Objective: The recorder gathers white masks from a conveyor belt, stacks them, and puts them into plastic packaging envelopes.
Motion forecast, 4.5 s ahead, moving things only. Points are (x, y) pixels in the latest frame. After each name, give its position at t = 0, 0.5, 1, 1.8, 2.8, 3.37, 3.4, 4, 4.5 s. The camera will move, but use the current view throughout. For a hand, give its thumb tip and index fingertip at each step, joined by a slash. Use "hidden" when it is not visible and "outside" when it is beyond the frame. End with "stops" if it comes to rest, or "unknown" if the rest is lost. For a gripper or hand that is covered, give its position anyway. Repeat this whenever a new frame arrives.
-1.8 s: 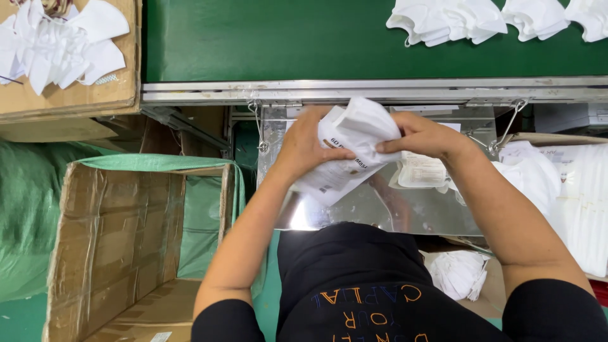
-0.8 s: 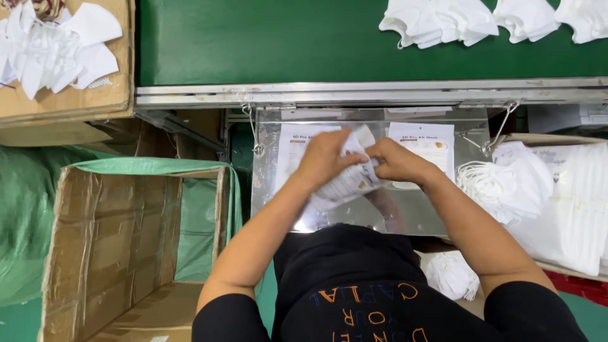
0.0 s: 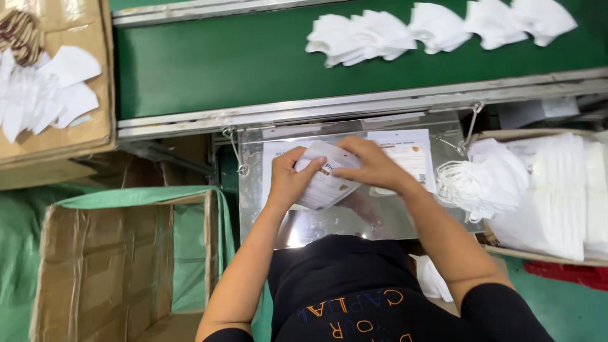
printed plastic mask envelope: (325, 179) (334, 188) (367, 168) (379, 167) stops
stack of white masks: (361, 38) (361, 38) (361, 38) outside outside outside outside outside (282, 7)
left hand: (325, 160)/(322, 155) (324, 158)/(325, 165) (340, 148)/(327, 144) (324, 56)/(290, 48) (355, 89)/(349, 42) (293, 67)/(271, 43) (288, 72)/(266, 50) (339, 86)/(333, 43) (318, 97)/(297, 60)
right hand: (337, 166)/(331, 149) (329, 175)/(329, 169) (459, 83)/(477, 70) (363, 63)/(375, 42) (349, 87)/(353, 32) (351, 31)/(351, 21) (352, 26)/(353, 15) (339, 66)/(344, 44) (348, 95)/(353, 75)

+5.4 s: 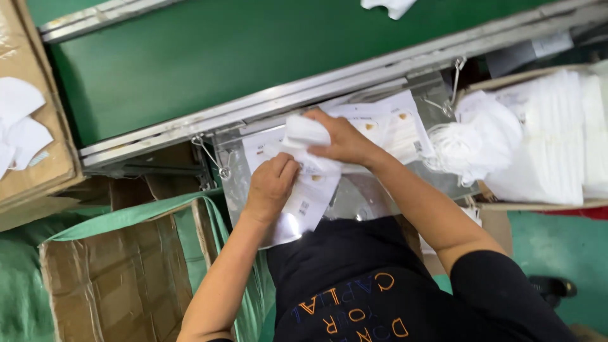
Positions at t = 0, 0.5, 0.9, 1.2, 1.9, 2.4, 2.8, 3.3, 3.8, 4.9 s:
printed plastic mask envelope: (309, 188) (298, 184) (309, 174) (260, 157) (314, 194) (320, 179) (331, 183) (357, 164) (374, 145) (374, 145)
stack of white masks: (306, 135) (361, 177) (315, 110) (287, 104) (309, 163) hidden hidden hidden hidden hidden
stack of white masks: (389, 7) (389, 7) (389, 7) (389, 7) (389, 7) (389, 7) (389, 7) (389, 7) (389, 7) outside
left hand: (297, 173)/(297, 168) (305, 162)/(305, 153) (323, 176)/(325, 170) (314, 157)/(315, 151) (312, 170)/(292, 150) (311, 165)/(307, 163) (317, 160)/(314, 159) (339, 131)/(336, 130) (312, 68)/(306, 60) (309, 45)/(286, 33)
right hand: (307, 156)/(301, 125) (343, 156)/(333, 130) (320, 133)/(306, 106) (296, 122)/(287, 95) (328, 173)/(318, 160) (331, 172)/(326, 167) (322, 172)/(325, 156) (387, 167)/(382, 163) (464, 12)/outside (324, 62)/(322, 30)

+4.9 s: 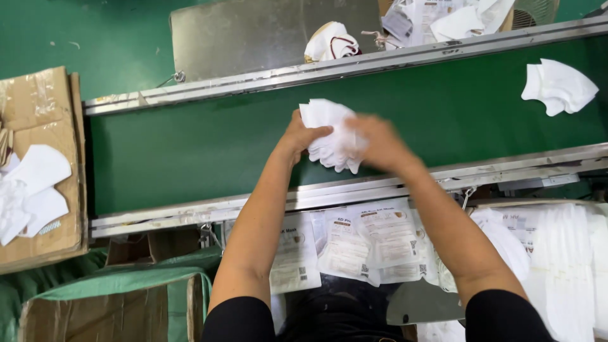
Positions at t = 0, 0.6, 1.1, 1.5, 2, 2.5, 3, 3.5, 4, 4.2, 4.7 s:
printed plastic mask envelope: (295, 255) (295, 255) (295, 255) (295, 255) (295, 255) (295, 255) (295, 255) (295, 255) (295, 255) (295, 255) (273, 265)
stack of white masks: (333, 133) (352, 131) (354, 128) (352, 136) (388, 116) (331, 166) (313, 165) (336, 151) (295, 154) (300, 162) (355, 190)
left hand: (332, 128)/(311, 110) (335, 116)/(333, 119) (357, 159)/(349, 104) (351, 155)/(345, 113) (309, 129)/(294, 110) (335, 179)/(327, 116) (312, 169)/(299, 131) (328, 159)/(327, 126) (295, 168)/(286, 130) (289, 183)/(260, 145) (276, 238)/(275, 231)
right hand: (345, 149)/(347, 121) (401, 132)/(398, 114) (343, 164)/(362, 94) (340, 163)/(350, 97) (384, 105)/(382, 106) (323, 151)/(323, 126) (400, 102)/(404, 100) (328, 169)/(340, 128) (293, 169)/(290, 137) (315, 166)/(315, 143) (361, 191)/(370, 157)

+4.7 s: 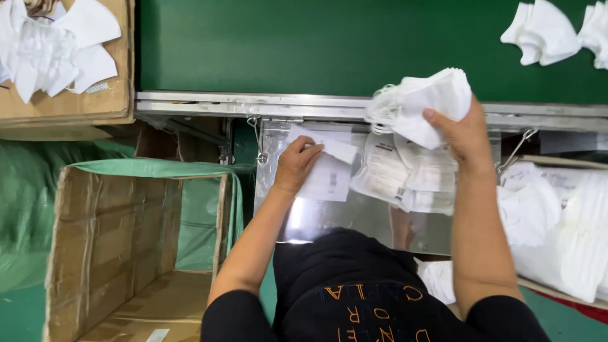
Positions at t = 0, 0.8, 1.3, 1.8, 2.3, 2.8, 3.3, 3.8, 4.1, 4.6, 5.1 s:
printed plastic mask envelope: (325, 166) (343, 165) (351, 159) (343, 134) (352, 177) (369, 211) (373, 197) (369, 194) (377, 178) (404, 167) (394, 170)
stack of white masks: (426, 105) (374, 158) (417, 170) (379, 112) (365, 139) (375, 179) hidden hidden hidden hidden hidden
stack of white masks: (541, 33) (541, 33) (541, 33) (541, 33) (541, 33) (541, 33) (541, 33) (541, 33) (541, 33) (541, 33) (423, 32)
left hand: (321, 154)/(321, 146) (344, 160)/(347, 133) (362, 179)/(364, 171) (369, 162)/(375, 157) (365, 166)/(349, 120) (379, 195)/(372, 170) (365, 171)/(361, 166) (360, 166)/(356, 168) (356, 146)/(354, 146) (395, 163)/(389, 142) (388, 49)/(367, 44)
right hand: (424, 113)/(440, 83) (379, 163)/(374, 136) (415, 156)/(406, 122) (376, 127)/(381, 101) (380, 164)/(369, 131) (395, 197)/(380, 188) (379, 193)/(368, 185) (361, 182)/(367, 176) (410, 193)/(412, 200) (565, 69)/(607, 31) (485, 71)/(507, 42)

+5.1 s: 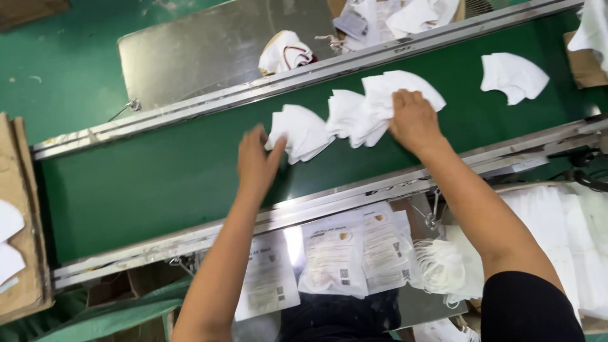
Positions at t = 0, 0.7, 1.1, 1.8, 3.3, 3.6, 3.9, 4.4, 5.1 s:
printed plastic mask envelope: (266, 277) (266, 277) (266, 277) (266, 277) (271, 258) (258, 251) (269, 295) (240, 294) (217, 277)
stack of white masks: (300, 133) (316, 143) (322, 153) (345, 107) (299, 169) (323, 176) (270, 249) (285, 315) (239, 251)
left hand: (286, 140)/(267, 139) (314, 140)/(308, 133) (334, 176)/(322, 119) (230, 167)/(219, 158) (264, 238)/(258, 231) (255, 247)/(253, 239) (260, 269)/(255, 265) (246, 253)/(255, 245) (275, 267)/(274, 261)
right hand: (384, 127)/(392, 99) (330, 181)/(331, 133) (316, 170)/(326, 96) (320, 121)/(325, 108) (312, 159)/(306, 147) (317, 177)/(320, 150) (275, 251)/(270, 214) (295, 295)/(276, 271) (267, 235)/(244, 219)

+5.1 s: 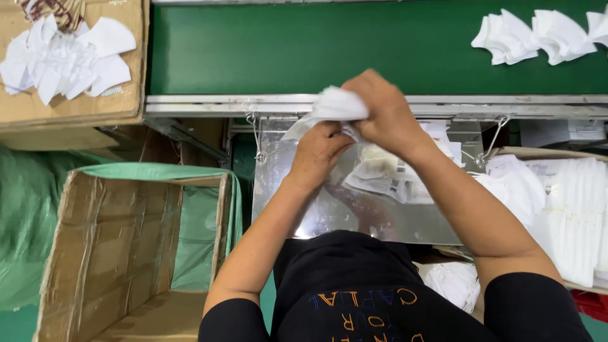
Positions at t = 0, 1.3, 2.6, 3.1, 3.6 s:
printed plastic mask envelope: (309, 128) (318, 151) (360, 182) (371, 182) (405, 141)
stack of white masks: (339, 106) (370, 115) (369, 152) hidden hidden
left hand: (351, 146)/(353, 140) (358, 162)/(361, 154) (367, 163)/(363, 156) (358, 162)/(353, 162) (369, 116)/(363, 117)
right hand: (356, 112)/(346, 86) (375, 151)/(363, 110) (379, 175)/(369, 168) (359, 174)/(358, 166) (471, 141)/(477, 138)

